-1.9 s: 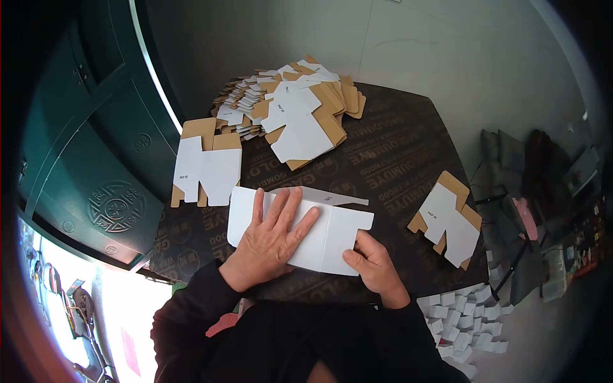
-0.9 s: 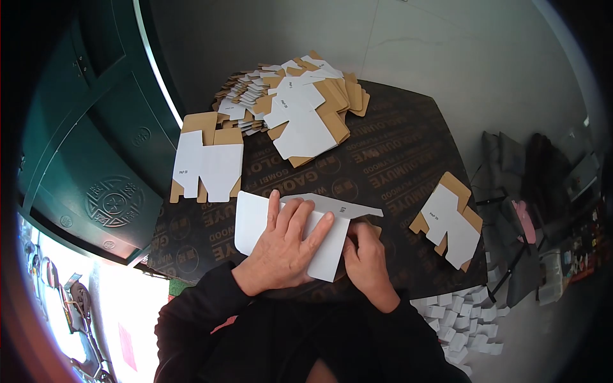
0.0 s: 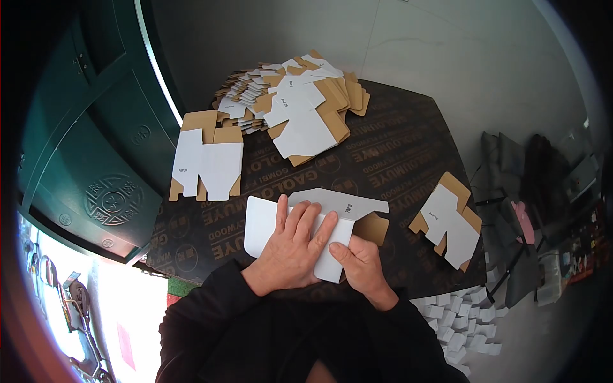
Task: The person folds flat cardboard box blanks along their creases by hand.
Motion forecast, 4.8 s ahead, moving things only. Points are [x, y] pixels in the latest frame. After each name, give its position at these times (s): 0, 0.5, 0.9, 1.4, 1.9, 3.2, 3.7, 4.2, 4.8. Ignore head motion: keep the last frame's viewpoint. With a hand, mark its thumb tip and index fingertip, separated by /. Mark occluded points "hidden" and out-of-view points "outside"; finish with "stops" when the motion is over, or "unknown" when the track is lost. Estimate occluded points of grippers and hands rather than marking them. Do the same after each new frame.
right hand: [335, 248]/[330, 248] [346, 236]/[328, 223] [382, 222]/[359, 218] [373, 222]/[353, 219] [359, 239]/[338, 234] [341, 256]/[331, 259] [346, 246]/[328, 227] [386, 216]/[374, 189] [336, 199]/[354, 174]

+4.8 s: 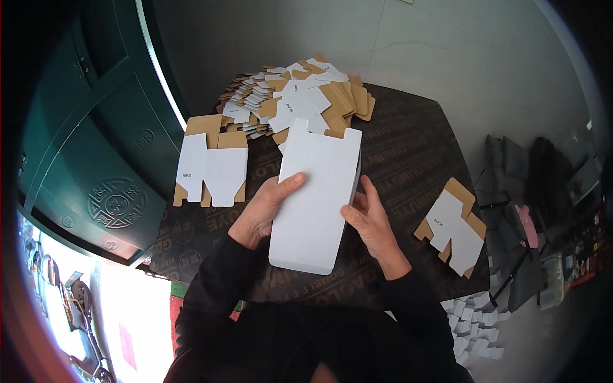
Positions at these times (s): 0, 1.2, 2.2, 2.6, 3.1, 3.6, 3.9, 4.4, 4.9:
left hand: [304, 177]/[305, 181] [313, 199]/[298, 170] [278, 194]/[282, 165] [314, 215]/[284, 148] [340, 225]/[333, 173] [331, 215]/[329, 202] [328, 214]/[319, 209] [326, 212]/[321, 210] [315, 202]/[310, 210]
right hand: [342, 208]/[360, 182] [364, 206]/[351, 190] [384, 189]/[364, 175] [391, 197]/[385, 175] [389, 209]/[382, 211] [407, 195]/[396, 197] [386, 198]/[396, 177] [342, 217]/[374, 180] [476, 255]/[491, 249]

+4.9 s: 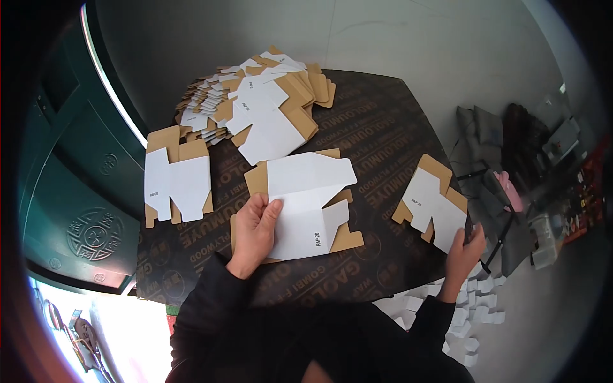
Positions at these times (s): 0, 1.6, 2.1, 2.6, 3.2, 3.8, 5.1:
right hand: [461, 231]/[476, 223] [455, 214]/[466, 203] [445, 214]/[461, 199] [387, 220]/[396, 190] [443, 211]/[451, 197] [446, 211]/[455, 198] [415, 214]/[421, 196]

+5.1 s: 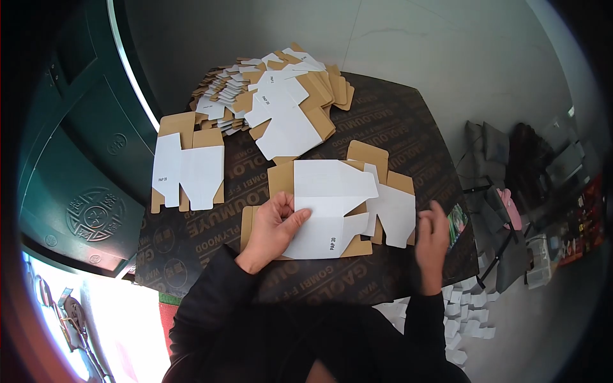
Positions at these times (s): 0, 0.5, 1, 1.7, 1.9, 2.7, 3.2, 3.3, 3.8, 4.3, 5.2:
right hand: [425, 222]/[432, 205] [457, 230]/[464, 220] [447, 227]/[451, 213] unknown

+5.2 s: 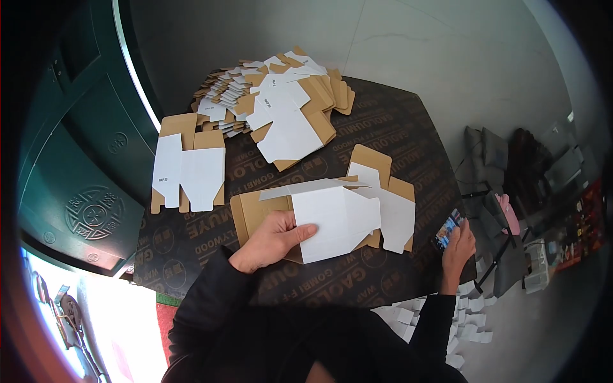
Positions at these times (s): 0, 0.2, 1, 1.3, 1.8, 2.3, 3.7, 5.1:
left hand: [314, 229]/[317, 232] [314, 228]/[318, 233] [321, 243]/[325, 241] [303, 214]/[313, 226] [305, 217]/[307, 213] [305, 216]/[305, 202] [312, 225]/[310, 204] [331, 266]/[338, 241]
right hand: [456, 229]/[463, 221] [448, 233]/[452, 219] [375, 244]/[376, 232] [373, 246]/[373, 236] [370, 246]/[369, 239] [434, 227]/[435, 218] [390, 239]/[390, 223] [383, 228]/[376, 228]

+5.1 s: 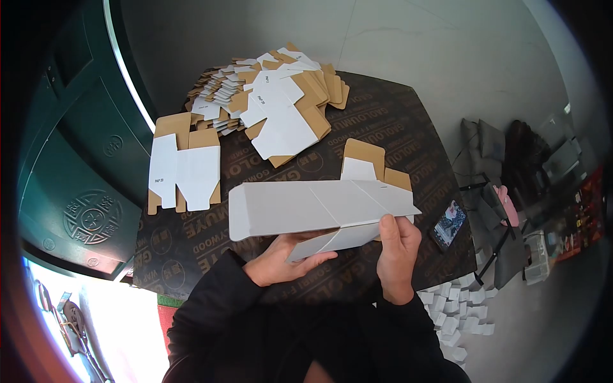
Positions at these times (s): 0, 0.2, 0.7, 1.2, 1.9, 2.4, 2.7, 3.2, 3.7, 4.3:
left hand: [329, 261]/[335, 235] [332, 262]/[337, 229] [305, 237]/[302, 201] [307, 227]/[297, 197] [298, 217]/[285, 190] [303, 221]/[291, 192] [314, 254]/[315, 208] [214, 254]/[286, 196] [239, 223]/[284, 217] [289, 236]/[297, 212]
right hand: [380, 221]/[374, 221] [385, 215]/[373, 224] [359, 235]/[359, 248] [354, 229]/[361, 230] [454, 224]/[460, 216] [442, 223]/[446, 207] [422, 219]/[411, 200] [420, 197]/[403, 186] [362, 225]/[355, 187] [378, 209]/[378, 192]

